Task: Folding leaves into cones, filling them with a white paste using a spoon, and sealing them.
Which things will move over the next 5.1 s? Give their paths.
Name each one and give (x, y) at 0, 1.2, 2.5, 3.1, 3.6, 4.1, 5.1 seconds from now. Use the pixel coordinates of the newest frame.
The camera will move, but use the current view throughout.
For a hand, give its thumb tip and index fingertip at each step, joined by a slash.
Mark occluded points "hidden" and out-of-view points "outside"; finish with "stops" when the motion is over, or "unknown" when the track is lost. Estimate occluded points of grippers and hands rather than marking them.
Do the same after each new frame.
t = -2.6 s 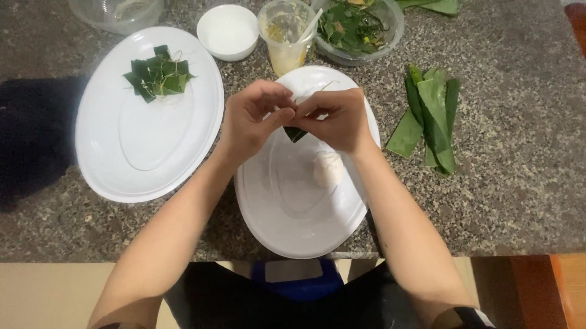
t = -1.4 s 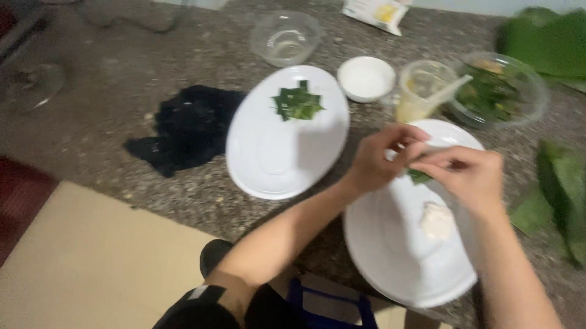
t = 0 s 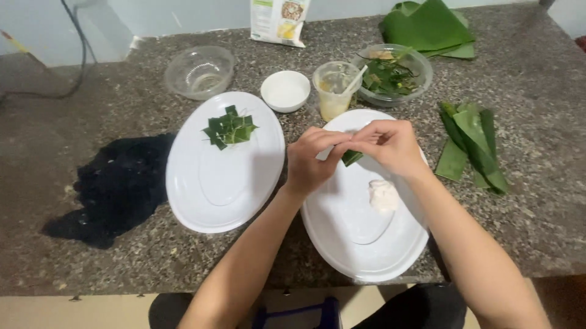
small folded green leaf packet: (351, 155) (353, 153) (355, 155) (359, 155) (358, 157) (350, 151) (336, 175)
thin pale tying string: (352, 146) (350, 142) (352, 142) (354, 143) (352, 144) (354, 141) (347, 134)
left hand: (350, 141)/(350, 138) (344, 141)/(347, 136) (347, 141)/(349, 143) (347, 145)/(351, 141) (351, 145)/(348, 145) (346, 139)/(344, 145) (331, 130)/(332, 135)
right hand: (350, 145)/(352, 137) (348, 141)/(351, 131) (349, 142)/(352, 133) (350, 142)/(355, 131) (349, 143)/(354, 134) (356, 139)/(360, 131) (363, 132)/(366, 126)

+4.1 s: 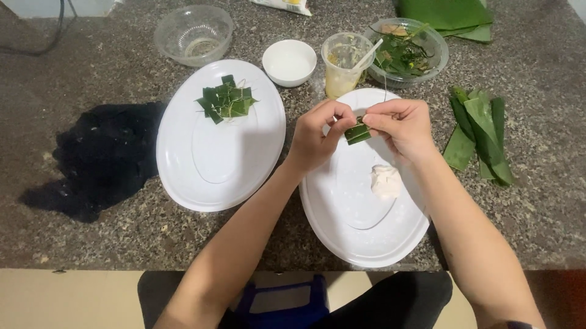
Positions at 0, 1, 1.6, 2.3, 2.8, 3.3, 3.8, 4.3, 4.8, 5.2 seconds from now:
small folded green leaf packet: (357, 132) (340, 156) (340, 156) (340, 156) (340, 156) (340, 156) (346, 160) (345, 165) (346, 167) (347, 171)
thin pale tying string: (363, 121) (356, 112) (352, 105) (363, 123) (350, 123) (350, 113) (338, 94) (345, 101) (348, 103) (350, 107)
left hand: (356, 117)/(353, 124) (340, 107)/(340, 113) (289, 82)/(301, 92) (357, 127)/(357, 129) (336, 102)/(337, 122) (344, 106)/(347, 115) (329, 95)/(332, 93) (332, 99)/(332, 97) (339, 106)/(335, 103) (338, 114)/(337, 108)
right hand: (364, 119)/(369, 110) (372, 112)/(375, 106) (389, 103)/(387, 94) (367, 112)/(371, 94) (371, 113)/(377, 88) (355, 116)/(371, 75) (335, 158)/(333, 146) (342, 164)/(342, 151) (343, 168)/(343, 156) (353, 168)/(347, 166)

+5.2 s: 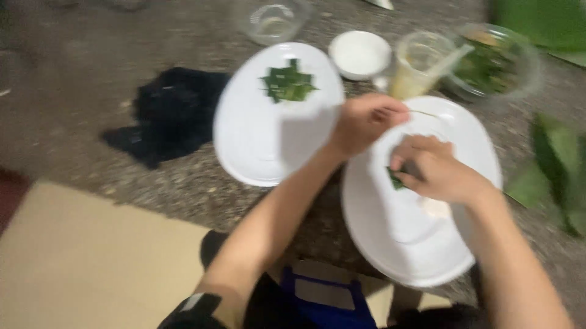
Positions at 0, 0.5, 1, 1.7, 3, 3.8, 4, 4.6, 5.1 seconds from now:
small folded green leaf packet: (396, 177) (398, 178) (399, 176) (415, 143) (406, 136) (431, 110) (435, 107) (428, 110) (420, 116)
thin pale tying string: (418, 112) (416, 118) (417, 112) (411, 129) (406, 135) (430, 113) (433, 112) (425, 113) (419, 117)
left hand: (403, 117)/(403, 112) (404, 123)/(405, 120) (405, 120)/(407, 117) (404, 128)/(409, 126) (403, 125)/(405, 121) (420, 132)/(410, 139) (416, 128)/(416, 129) (407, 121)/(418, 131) (408, 117)/(420, 104)
right hand: (403, 176)/(397, 173) (405, 179)/(394, 168) (403, 178)/(393, 165) (424, 130)/(424, 126) (419, 143)/(417, 127) (436, 122)/(446, 105) (433, 117)/(450, 102) (428, 119)/(442, 104) (425, 128)/(434, 113)

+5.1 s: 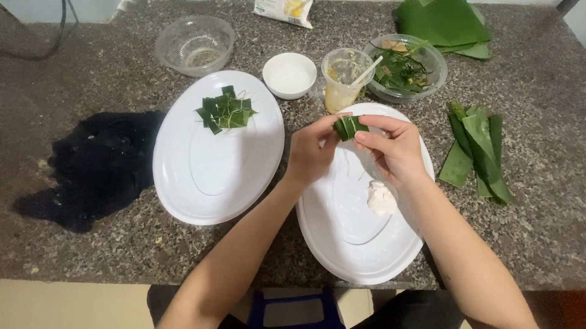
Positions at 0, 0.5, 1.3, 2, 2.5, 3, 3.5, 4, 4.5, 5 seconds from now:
small folded green leaf packet: (351, 128) (358, 120) (354, 129) (361, 141) (370, 152) (366, 143) (360, 141) (357, 148) (355, 147) (346, 146)
thin pale tying string: (350, 129) (357, 123) (349, 131) (355, 145) (356, 158) (359, 136) (356, 135) (359, 135) (359, 133) (350, 135)
left hand: (340, 130)/(348, 117) (349, 140)/(350, 147) (350, 133)/(350, 133) (350, 139)/(352, 140) (355, 155)/(350, 163) (356, 140)/(355, 142) (353, 132)/(343, 128) (350, 139)/(359, 136) (355, 136)/(356, 131) (348, 131)/(350, 130)
right hand: (358, 137)/(364, 122) (362, 129)/(370, 113) (350, 140)/(357, 124) (355, 147)/(354, 134) (376, 139)/(361, 136) (365, 135)/(366, 114) (356, 139)/(363, 130) (351, 144)/(362, 133) (351, 141)/(360, 132) (350, 141)/(353, 129)

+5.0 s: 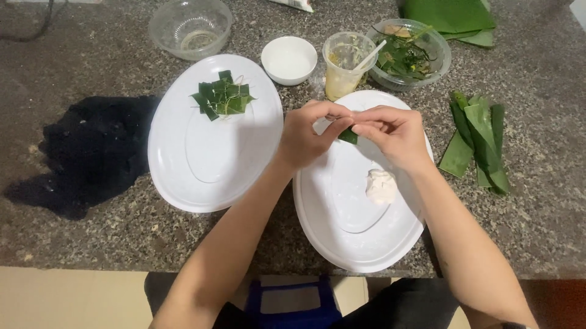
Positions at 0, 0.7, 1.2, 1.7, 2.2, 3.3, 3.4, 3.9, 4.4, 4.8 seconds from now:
small folded green leaf packet: (348, 133) (350, 133) (350, 131) (354, 132) (348, 122) (355, 123) (352, 129) (341, 133) (348, 130) (338, 116)
thin pale tying string: (353, 122) (353, 121) (353, 120) (355, 122) (352, 119) (356, 122) (354, 126) (346, 127) (349, 123) (341, 109)
left hand: (351, 117)/(352, 117) (350, 118)/(351, 118) (350, 120)/(350, 121) (353, 123)/(355, 118) (342, 106)/(343, 107) (345, 119)/(332, 116) (349, 118)/(333, 115) (345, 119)/(342, 115) (347, 119)/(343, 113) (337, 105)/(331, 103)
right hand: (352, 129)/(355, 116) (352, 125)/(356, 118) (355, 122)/(359, 117) (356, 122)/(361, 116) (358, 123)/(364, 120) (361, 120)/(380, 94) (354, 125)/(370, 99) (348, 135)/(362, 107) (350, 125)/(357, 92) (340, 111)/(346, 105)

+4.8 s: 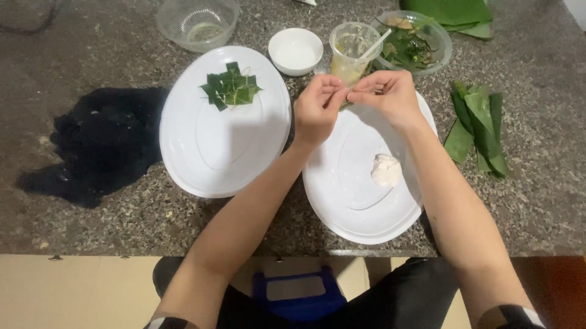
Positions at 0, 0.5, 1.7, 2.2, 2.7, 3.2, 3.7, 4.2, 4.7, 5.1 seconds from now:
small folded green leaf packet: (345, 101) (348, 105) (336, 116) (336, 112) (332, 107) (335, 112) (332, 116) (337, 113) (340, 119) (345, 114)
thin pale tying string: (348, 94) (352, 95) (342, 102) (339, 103) (337, 102) (340, 97) (338, 101) (340, 100) (346, 106) (351, 98)
left hand: (344, 91)/(339, 88) (345, 91)/(345, 88) (340, 95)/(344, 93) (341, 94)/(346, 93) (339, 89)/(320, 86) (343, 98)/(334, 89) (339, 94)/(335, 90) (340, 97)/(344, 87) (346, 110)/(348, 91) (346, 98)/(349, 91)
right hand: (347, 97)/(353, 90) (356, 95)/(361, 95) (342, 102)/(348, 96) (343, 100)/(347, 90) (341, 99)/(340, 97) (341, 100)/(346, 93) (336, 105)/(345, 103) (340, 102)/(349, 102) (343, 99)/(355, 102) (353, 96)/(364, 101)

